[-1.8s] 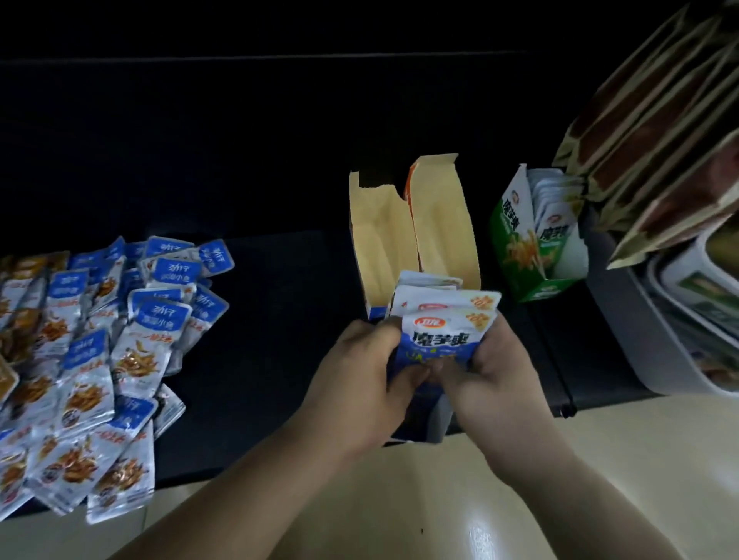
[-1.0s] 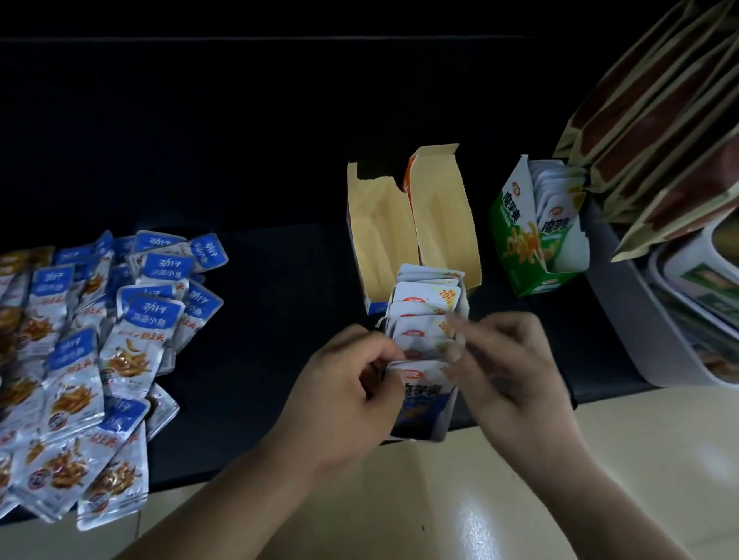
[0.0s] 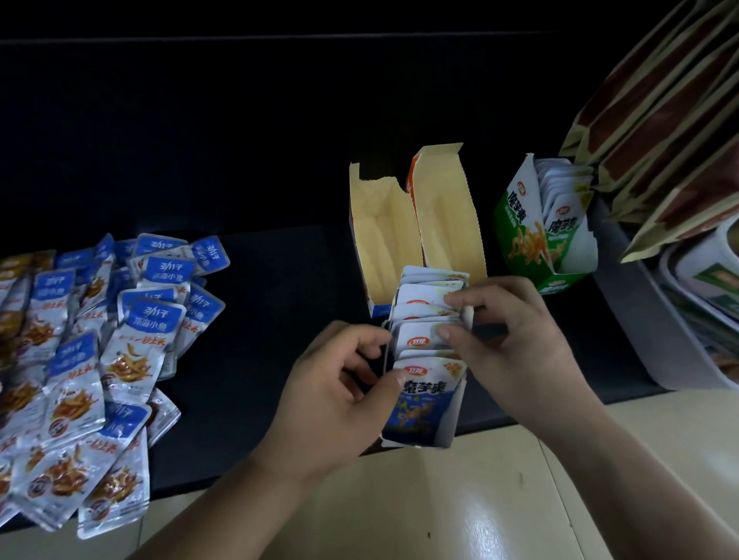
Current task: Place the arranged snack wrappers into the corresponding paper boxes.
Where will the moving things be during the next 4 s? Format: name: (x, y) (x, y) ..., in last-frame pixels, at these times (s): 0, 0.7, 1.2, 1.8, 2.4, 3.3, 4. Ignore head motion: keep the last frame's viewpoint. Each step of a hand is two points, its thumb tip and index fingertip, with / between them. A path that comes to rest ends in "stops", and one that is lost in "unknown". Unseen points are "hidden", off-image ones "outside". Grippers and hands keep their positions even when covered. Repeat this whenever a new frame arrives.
blue konjac snack box: (425, 375) (430, 372) (448, 374) (544, 343) (532, 299) (504, 229) (504, 229)
bunch of blue konjac packets: (427, 337) (439, 336) (449, 341) (537, 307) (533, 277) (511, 193) (511, 193)
orange paper box with dark front: (447, 217) (447, 217) (447, 217) (447, 217) (441, 227) (454, 290) (452, 346)
left hand: (397, 377)/(395, 346) (407, 372)/(399, 317) (422, 392)/(420, 323) (521, 349)/(552, 299) (468, 307)/(450, 291) (435, 363)/(444, 347) (394, 352)/(396, 325)
right hand: (442, 333)/(448, 312) (471, 319)/(466, 316) (485, 372)/(475, 340) (561, 343)/(579, 303) (538, 354)/(593, 314) (499, 323)/(504, 302) (480, 362)/(482, 327)

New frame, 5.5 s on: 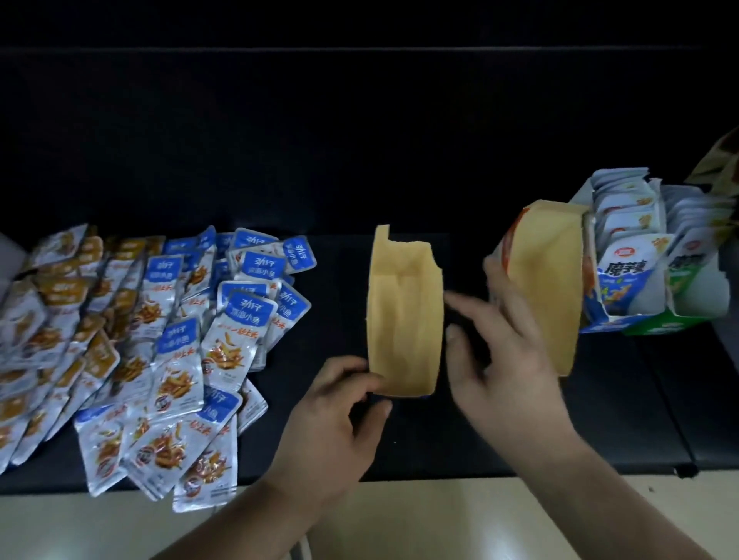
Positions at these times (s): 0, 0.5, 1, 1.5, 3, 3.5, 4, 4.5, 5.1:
orange paper box with blue front: (404, 315) (373, 306) (373, 306) (373, 306) (373, 306) (373, 306) (370, 333) (362, 333) (362, 333)
bunch of blue fish snack packets: (206, 352) (206, 352) (221, 344) (277, 355) (266, 243) (385, 226) (379, 249) (366, 246) (384, 265)
left hand: (385, 405)/(389, 391) (292, 447)/(275, 392) (196, 414)/(168, 367) (213, 422)/(212, 382) (239, 278)/(253, 253) (353, 270)/(351, 217) (330, 322)/(347, 287) (340, 251)/(327, 222) (349, 260)/(338, 233)
right hand: (457, 335)/(451, 299) (360, 340)/(363, 299) (187, 401)/(189, 345) (260, 388)/(283, 345) (257, 283)/(247, 229) (369, 262)/(364, 213) (375, 256)/(375, 228) (357, 258)/(365, 232) (386, 283)/(404, 219)

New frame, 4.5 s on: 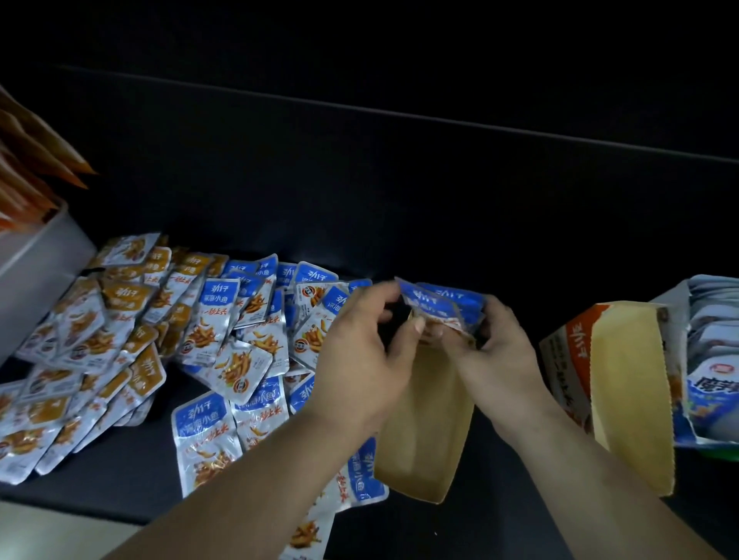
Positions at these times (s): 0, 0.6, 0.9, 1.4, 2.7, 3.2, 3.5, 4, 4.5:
orange paper box with blue front: (427, 410) (427, 410) (437, 410) (457, 401) (440, 410) stops
bunch of blue fish snack packets: (441, 312) (455, 334) (452, 332) (452, 331) (446, 335) stops
bunch of blue fish snack packets: (229, 433) (229, 433) (229, 433) (229, 433) (274, 440) (279, 450) (297, 441) (301, 425) (297, 412)
left hand: (421, 318)/(413, 285) (423, 325)/(415, 294) (417, 341)/(412, 322) (419, 350)/(423, 331) (258, 506)/(254, 462) (238, 464)/(230, 418) (262, 465)/(265, 428) (278, 450)/(260, 403) (281, 434)/(280, 405)
right hand: (431, 324)/(445, 299) (456, 354)/(487, 292) (459, 348)/(476, 289) (456, 333)/(490, 278) (305, 496)/(317, 420) (292, 481)/(298, 441) (320, 469)/(305, 410) (335, 423)/(334, 348) (316, 419)/(314, 351)

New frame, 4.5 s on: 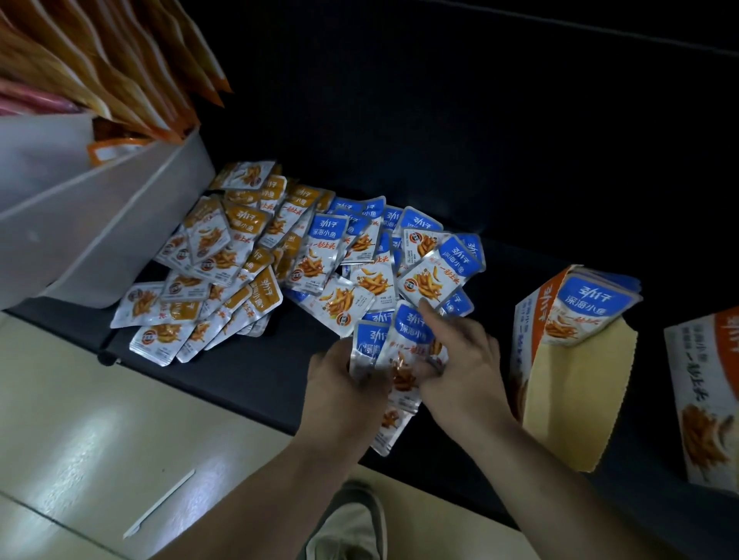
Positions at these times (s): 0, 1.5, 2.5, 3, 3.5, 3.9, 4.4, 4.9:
orange paper box with blue front: (573, 369) (573, 369) (573, 369) (573, 369) (573, 369) (573, 369) (557, 367) (547, 374)
bunch of blue fish snack packets: (395, 352) (694, 302) (667, 302) (593, 305) (578, 313) (580, 326) (549, 349) (554, 337)
left hand: (390, 369)/(390, 343) (643, 332)/(657, 299) (571, 306)/(602, 257) (557, 301)/(559, 231) (550, 318)/(569, 299) (564, 307)/(595, 298) (534, 318)/(556, 241) (547, 337)/(587, 247)
right hand: (417, 362)/(424, 297) (671, 339)/(736, 301) (656, 321)/(709, 281) (598, 328)/(632, 305) (586, 324)/(603, 282) (566, 345)/(628, 279) (553, 354)/(602, 305) (547, 354)/(620, 297)

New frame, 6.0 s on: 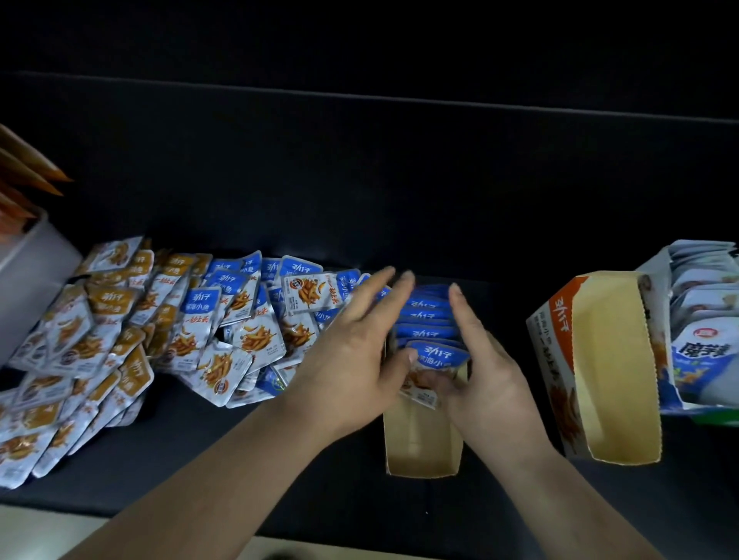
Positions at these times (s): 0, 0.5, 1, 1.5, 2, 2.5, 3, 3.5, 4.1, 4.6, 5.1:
orange paper box with blue front: (424, 390) (448, 375) (443, 374) (451, 372) stops
bunch of blue fish snack packets: (427, 300) (443, 288) stops
bunch of blue fish snack packets: (431, 350) (443, 333) stops
bunch of blue fish snack packets: hidden (272, 328) (272, 328) (270, 316) (261, 339) (287, 343) (301, 339) (305, 343) (433, 307) (478, 334) (481, 344)
left hand: (414, 348)/(410, 271) (423, 348)/(415, 310) (373, 387)/(368, 352) (286, 350)/(261, 285) (256, 399)/(257, 337) (280, 367)/(252, 340) (292, 356)/(274, 327) (285, 309)/(282, 318) (431, 334)/(428, 280) (449, 363)/(445, 327) (463, 377)/(468, 336)
right hand: (421, 374)/(460, 286) (456, 354)/(470, 325) (439, 352)/(448, 349) (295, 326)/(321, 289) (270, 413)/(298, 350) (264, 419)/(298, 342) (300, 356)/(309, 325) (312, 319)/(287, 323) (430, 315)/(460, 207) (483, 362)/(490, 279) (498, 380)/(493, 296)

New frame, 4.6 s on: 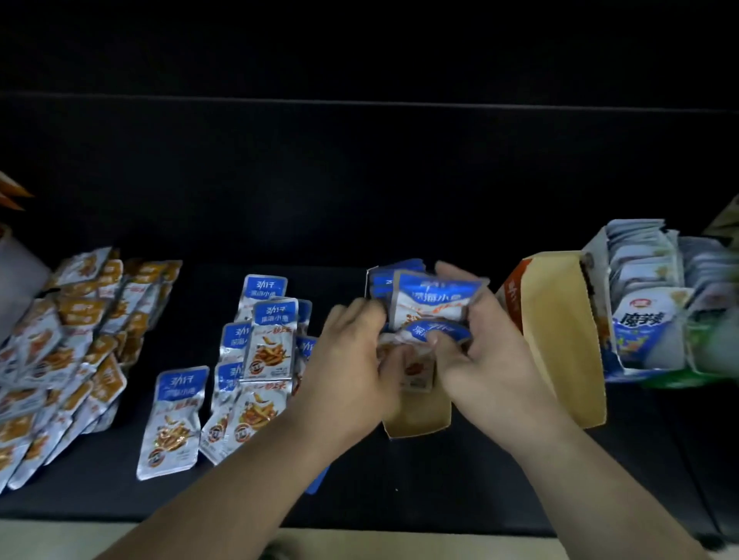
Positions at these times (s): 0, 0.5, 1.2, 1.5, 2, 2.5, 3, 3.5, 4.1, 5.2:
orange paper box with blue front: (413, 369) (413, 369) (413, 369) (409, 357) stops
bunch of blue fish snack packets: (401, 320) (401, 320) (401, 320) (403, 304) (403, 297) (408, 300) (408, 300) (408, 300) (408, 300) hidden
bunch of blue fish snack packets: (432, 318) (435, 326) (423, 372) (414, 363) (411, 347) (410, 352) (403, 352) (403, 352) (403, 352) hidden
bunch of blue fish snack packets: (248, 387) (248, 387) (248, 387) (248, 387) (248, 387) (248, 387) (253, 389) (254, 382) (254, 359) (393, 286)
left hand: (405, 346)/(401, 313) (417, 358)/(419, 319) (406, 374)/(417, 337) (404, 390)/(379, 309) (399, 379)/(376, 315) (340, 384)/(333, 348) (231, 413)/(186, 385) (225, 392)/(223, 373) (272, 374)/(271, 353) (365, 320)/(373, 282)
right hand: (434, 342)/(432, 264) (449, 358)/(436, 280) (417, 411)/(442, 337) (409, 397)/(435, 360) (400, 381)/(431, 335) (409, 364)/(429, 327) (247, 413)/(287, 353) (267, 415)/(295, 354) (259, 401)/(256, 350) (405, 307)/(412, 262)

